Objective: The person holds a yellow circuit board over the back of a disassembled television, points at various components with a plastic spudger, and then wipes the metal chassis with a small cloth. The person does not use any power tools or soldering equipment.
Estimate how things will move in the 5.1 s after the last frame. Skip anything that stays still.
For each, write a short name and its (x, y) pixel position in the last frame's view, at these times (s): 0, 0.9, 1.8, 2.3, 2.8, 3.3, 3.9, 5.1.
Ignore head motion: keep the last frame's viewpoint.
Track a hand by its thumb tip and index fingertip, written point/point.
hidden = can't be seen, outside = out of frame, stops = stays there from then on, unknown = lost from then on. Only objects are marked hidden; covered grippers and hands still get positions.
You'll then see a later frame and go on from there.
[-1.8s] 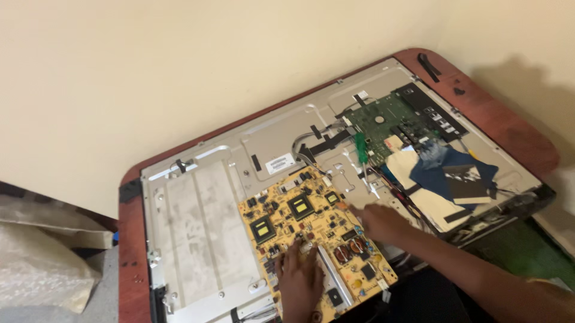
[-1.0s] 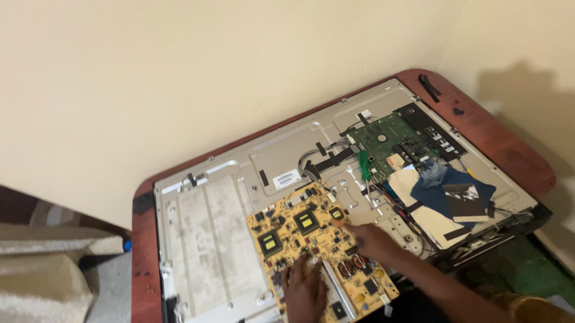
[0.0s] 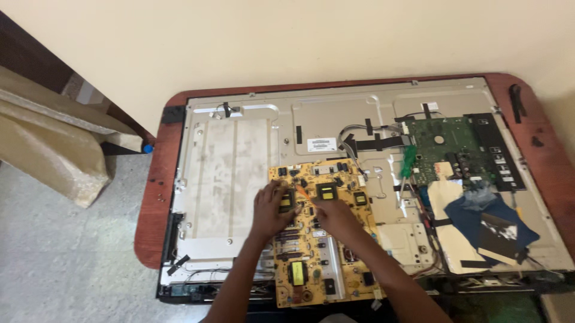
orange plastic brush-like tool: (307, 196) (304, 192) (302, 190) (305, 193) (310, 197) (299, 187) (308, 207) (303, 212)
left hand: (300, 209)/(284, 184) (299, 207)/(286, 186) (298, 206)/(286, 185) (298, 208)/(286, 187) (298, 208)/(285, 186) (295, 207)/(286, 189) (281, 205)/(285, 189) (292, 254)/(275, 237)
right hand: (320, 213)/(313, 200) (310, 214)/(308, 197) (307, 211)/(307, 199) (308, 212)/(308, 202) (311, 218)/(311, 199) (305, 218)/(307, 202) (311, 238)/(313, 218) (323, 217)/(307, 212)

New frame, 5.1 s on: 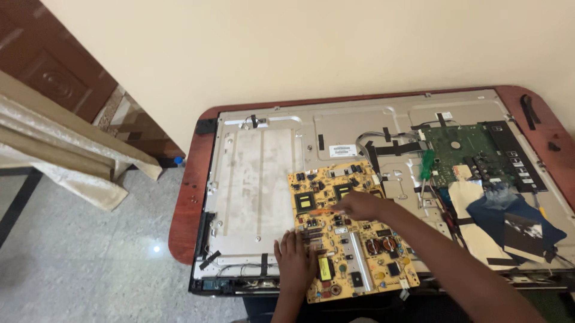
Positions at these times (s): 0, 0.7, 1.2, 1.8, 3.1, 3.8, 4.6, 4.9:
orange plastic brush-like tool: (323, 211) (314, 234) (310, 225) (307, 236) (320, 291) (317, 293) (354, 286) (347, 281)
left hand: (314, 248)/(298, 232) (304, 243)/(280, 224) (288, 248)/(268, 226) (284, 246)/(267, 225) (289, 239)/(282, 224) stops
right hand: (342, 215)/(326, 211) (342, 242)/(322, 228) (335, 235)/(314, 225) (336, 241)/(316, 234) (340, 314)/(328, 274) outside/(333, 298) outside/(362, 290) outside/(361, 290)

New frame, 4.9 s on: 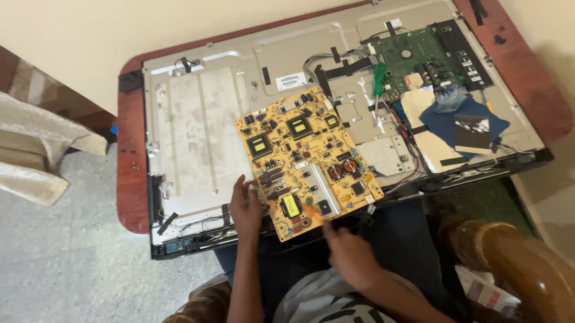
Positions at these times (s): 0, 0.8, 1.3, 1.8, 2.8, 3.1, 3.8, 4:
orange plastic brush-like tool: (317, 217) (330, 216) (340, 212) (313, 179) (300, 177) (303, 192) (358, 213) (364, 216)
right hand: (340, 263)/(331, 222) (349, 257)/(341, 220) (353, 245)/(344, 209) (336, 215)/(328, 187) (320, 208)/(310, 180) (330, 217)/(316, 188) (372, 252)/(363, 218) (373, 254)/(369, 223)

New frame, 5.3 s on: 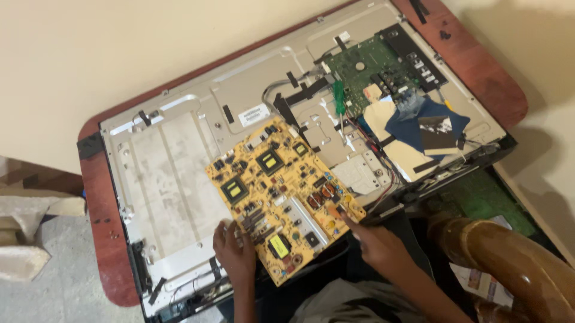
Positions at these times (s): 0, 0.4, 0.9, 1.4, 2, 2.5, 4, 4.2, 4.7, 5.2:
orange plastic brush-like tool: (340, 216) (342, 208) (366, 226) (362, 207) (360, 203) (336, 181) (322, 204) (313, 226) (298, 212) (313, 231)
left hand: (244, 237)/(233, 227) (276, 234)/(258, 216) (337, 216)/(312, 189) (332, 212)/(311, 188) (327, 210)/(306, 189) (329, 210)/(308, 191) (269, 247)/(237, 238) (290, 252)/(256, 230) (294, 249)/(259, 226) (297, 251)/(258, 225)
right hand: (368, 250)/(349, 224) (371, 241)/(353, 217) (390, 246)/(368, 221) (389, 241)/(372, 214) (374, 212)/(359, 193) (356, 205)/(344, 187) (344, 233)/(329, 211) (335, 240)/(316, 219) (325, 237)/(305, 215) (334, 249)/(305, 225)

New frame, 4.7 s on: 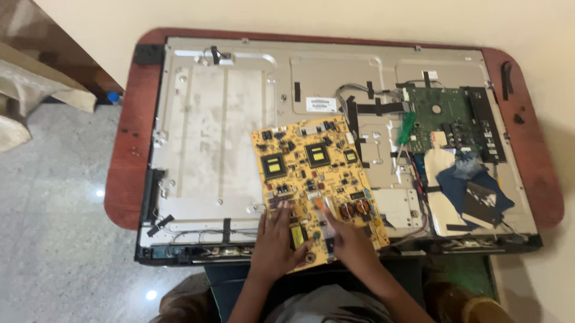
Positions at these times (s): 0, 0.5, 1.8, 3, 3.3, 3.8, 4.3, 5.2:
orange plastic brush-like tool: (323, 209) (333, 234) (346, 264) (322, 263) (322, 269) (369, 243) (339, 215) (334, 232)
left hand: (310, 242)/(285, 205) (312, 246)/(286, 204) (291, 230)/(293, 206) (291, 231)/(293, 206) (291, 228)/(293, 203) (292, 230)/(293, 203) (331, 231)/(332, 231) (330, 261)/(334, 221)
right hand: (340, 244)/(330, 215) (346, 259)/(329, 225) (364, 291)/(345, 257) (348, 288)/(324, 261) (352, 294)/(327, 264) (376, 263)/(373, 244) (344, 255)/(339, 241) (381, 218)/(384, 200)

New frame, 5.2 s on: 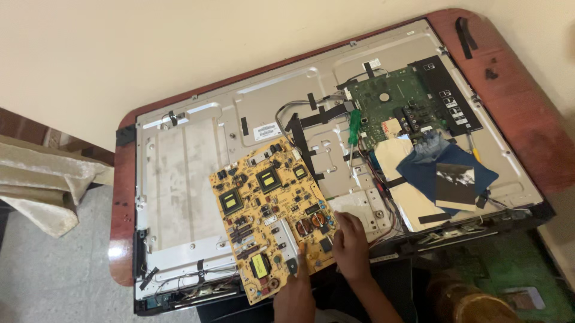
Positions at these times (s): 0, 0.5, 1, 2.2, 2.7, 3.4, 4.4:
orange plastic brush-like tool: (302, 252) (303, 226) (298, 231) (297, 221) (311, 221) (316, 218) (314, 255)
left hand: (303, 282)/(298, 242) (309, 264)/(300, 225) (302, 261)/(294, 225) (284, 250)/(299, 215) (298, 250)/(310, 217) (323, 244)/(308, 211) (318, 287)/(321, 260)
right hand: (341, 229)/(338, 210) (342, 229)/(340, 212) (342, 227)/(339, 210) (342, 228)/(339, 211) (344, 229)/(340, 213) (345, 227)/(340, 212) (367, 224)/(362, 212)

